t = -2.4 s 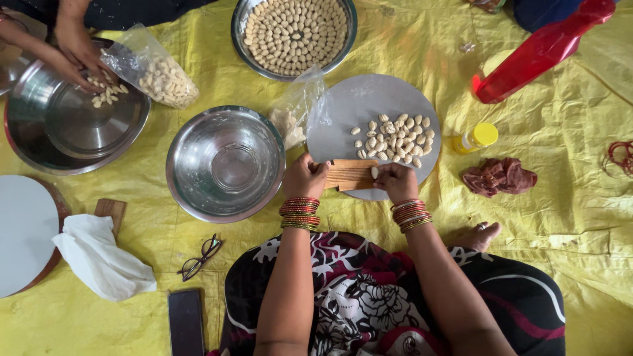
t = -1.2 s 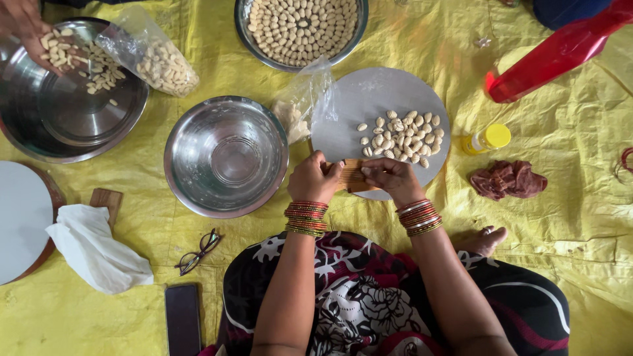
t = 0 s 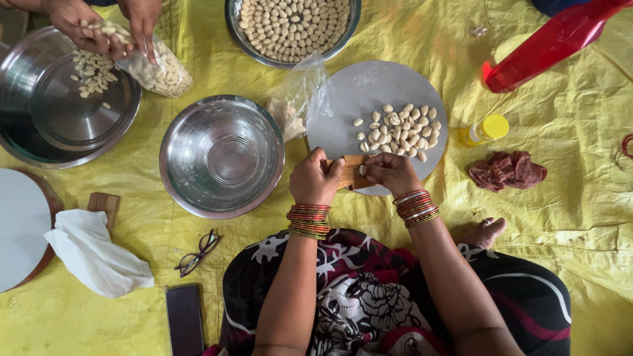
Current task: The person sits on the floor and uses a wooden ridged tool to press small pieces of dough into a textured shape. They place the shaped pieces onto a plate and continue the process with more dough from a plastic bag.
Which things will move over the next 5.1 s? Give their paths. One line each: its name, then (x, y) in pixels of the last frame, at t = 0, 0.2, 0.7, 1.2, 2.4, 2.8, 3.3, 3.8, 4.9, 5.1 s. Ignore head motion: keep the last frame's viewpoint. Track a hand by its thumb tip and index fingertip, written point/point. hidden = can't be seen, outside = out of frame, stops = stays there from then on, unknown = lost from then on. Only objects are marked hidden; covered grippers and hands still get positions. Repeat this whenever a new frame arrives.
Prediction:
ridged wooden board: (353, 172) (354, 172) (361, 175) (361, 178) (360, 177) (357, 178) (363, 182) stops
small dough piece: (362, 170) (364, 169) (370, 169) (375, 169) (385, 168) (382, 166) (379, 165) (369, 170) (372, 169) (373, 166)
left hand: (342, 160)/(326, 171) (341, 159)/(325, 171) (340, 161)/(324, 172) (336, 163)/(322, 174) (325, 168)/(313, 170) (327, 173)/(314, 166) (342, 163)/(336, 158) (369, 172)/(362, 170) (344, 155)/(345, 157) (341, 156)/(348, 159)
right hand: (368, 167)/(367, 165) (371, 167)/(368, 163) (377, 167)/(374, 163) (382, 168)/(380, 165) (391, 162)/(389, 160) (377, 168)/(383, 159) (401, 150)/(386, 156) (375, 165)/(370, 162) stops

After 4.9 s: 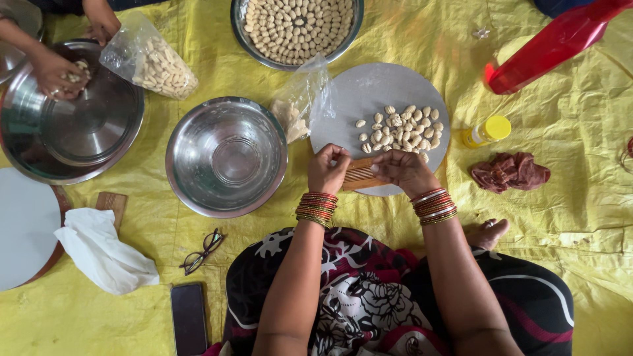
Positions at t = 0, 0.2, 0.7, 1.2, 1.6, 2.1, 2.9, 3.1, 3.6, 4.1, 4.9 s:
left hand: (346, 154)/(347, 156) (344, 155)/(351, 158) (358, 157)/(361, 165) (367, 163)/(365, 167) (366, 164)/(363, 168) (333, 166)/(315, 172) (347, 162)/(328, 176) (344, 161)/(329, 172) (342, 161)/(326, 174) (341, 162)/(326, 173) (335, 166)/(320, 171)
right hand: (377, 167)/(376, 163) (381, 165)/(375, 160) (379, 166)/(373, 158) (374, 172)/(370, 159) (376, 169)/(371, 158) (380, 167)/(378, 162) (365, 175)/(362, 170) (366, 173)/(365, 170) (372, 173)/(371, 167) (376, 172)/(377, 167) (388, 171)/(387, 167)

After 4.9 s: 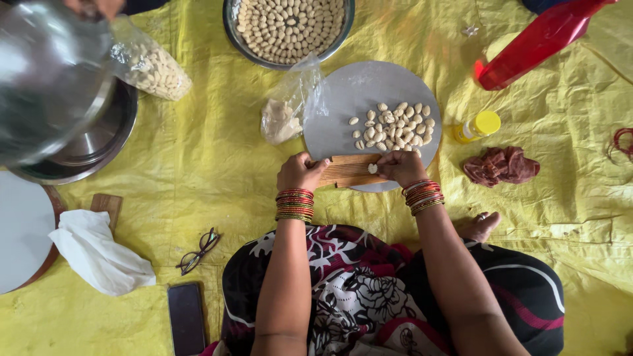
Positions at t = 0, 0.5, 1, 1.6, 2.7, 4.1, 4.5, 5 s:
small dough piece: (373, 168) (372, 169) (373, 169) hidden (354, 162) (385, 150) (387, 141) (395, 139)
left hand: (329, 162)/(314, 168) (322, 163)/(306, 172) (318, 153)/(308, 156) (334, 161)/(340, 144) (350, 162)/(355, 159) (330, 159)/(337, 154) (316, 151)/(307, 153) (327, 174)/(305, 166)
right hand: (382, 168)/(380, 164) (383, 155)/(383, 157) (383, 154)/(387, 150) (376, 154)/(379, 151) (355, 167)/(351, 155) (389, 153)/(384, 145) (389, 140)/(383, 139) (394, 140)/(385, 139)

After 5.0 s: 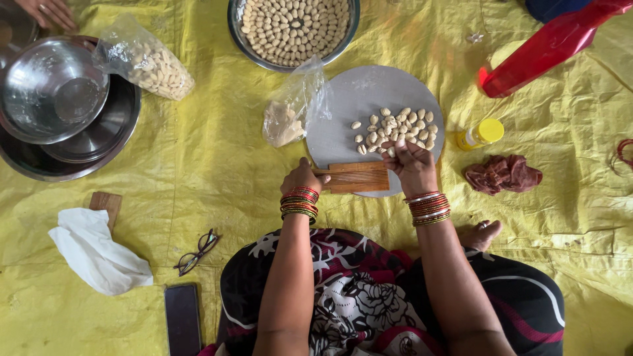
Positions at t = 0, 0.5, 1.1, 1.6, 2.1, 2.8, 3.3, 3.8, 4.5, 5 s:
small dough piece: (400, 143) (392, 149) (373, 162) (353, 172) (353, 175) (358, 174) (362, 173) (367, 173) (363, 174) hidden
left hand: (329, 177)/(308, 168) (333, 174)/(312, 162) (334, 161)/(329, 160) (334, 161)/(330, 160) (330, 162)/(327, 161) (328, 161)/(324, 159) (327, 160)/(322, 159) (326, 159)/(320, 158) (313, 164)/(302, 162) (310, 167)/(298, 161)
right hand: (399, 144)/(389, 143) (393, 146)/(387, 151) (378, 162)/(373, 156) (361, 176)/(356, 168) (360, 175)/(358, 171) (364, 176)/(363, 170) (369, 176)/(367, 169) (374, 175)/(373, 171) (366, 168)/(372, 164) (368, 167)/(370, 161)

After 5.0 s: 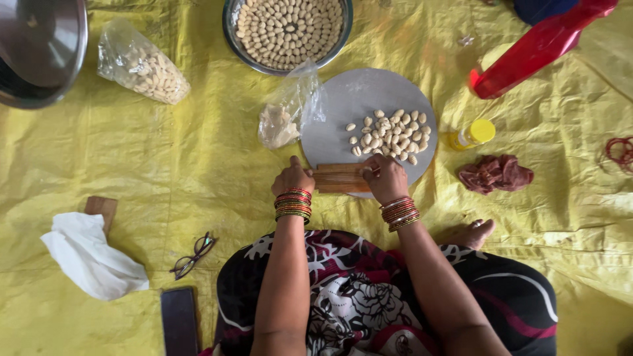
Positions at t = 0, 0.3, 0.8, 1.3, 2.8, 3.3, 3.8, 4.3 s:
ridged wooden board: (339, 178) (351, 179) (351, 179) (348, 179) (351, 174) (352, 175) (354, 178) (346, 180)
left hand: (307, 170)/(295, 164) (333, 145)/(330, 145) (351, 151)/(345, 148) (330, 170)/(304, 167) (339, 161)/(326, 168) (337, 161)/(324, 168) (335, 164)/(318, 167) (325, 171)/(308, 166)
right hand: (365, 170)/(366, 164) (387, 156)/(387, 144) (363, 169)/(356, 162) (373, 170)/(366, 166) (370, 173)/(369, 171) (377, 174)/(376, 170) (382, 175)/(382, 173) (357, 178)/(372, 169)

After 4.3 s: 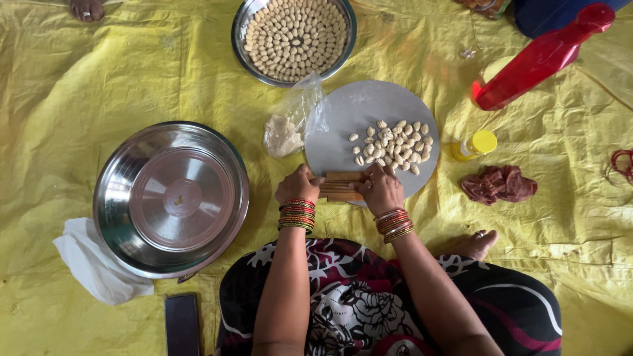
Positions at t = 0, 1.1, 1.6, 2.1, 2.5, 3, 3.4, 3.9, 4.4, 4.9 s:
ridged wooden board: (340, 186) (324, 197) stops
clear plastic bag of dough: (293, 123) (293, 123) (267, 129) (319, 152) (367, 164) (358, 166) (363, 170) (377, 179) (382, 178) (375, 179)
left hand: (323, 179)/(307, 174) (321, 163)/(310, 160) (269, 161)/(273, 165) (286, 156)/(296, 141) (327, 154)/(341, 137) (312, 149)/(327, 133) (324, 153)/(331, 146) (352, 161)/(355, 154) (351, 162)/(344, 141) (334, 155)/(346, 153)
right hand: (355, 186)/(369, 178) (338, 150)/(342, 136) (266, 121)/(270, 125) (350, 168)/(334, 166) (378, 173)/(367, 160) (348, 177)/(348, 148) (346, 184)/(349, 154) (359, 178)/(361, 148) (355, 178)/(366, 146) (352, 180)/(357, 150)

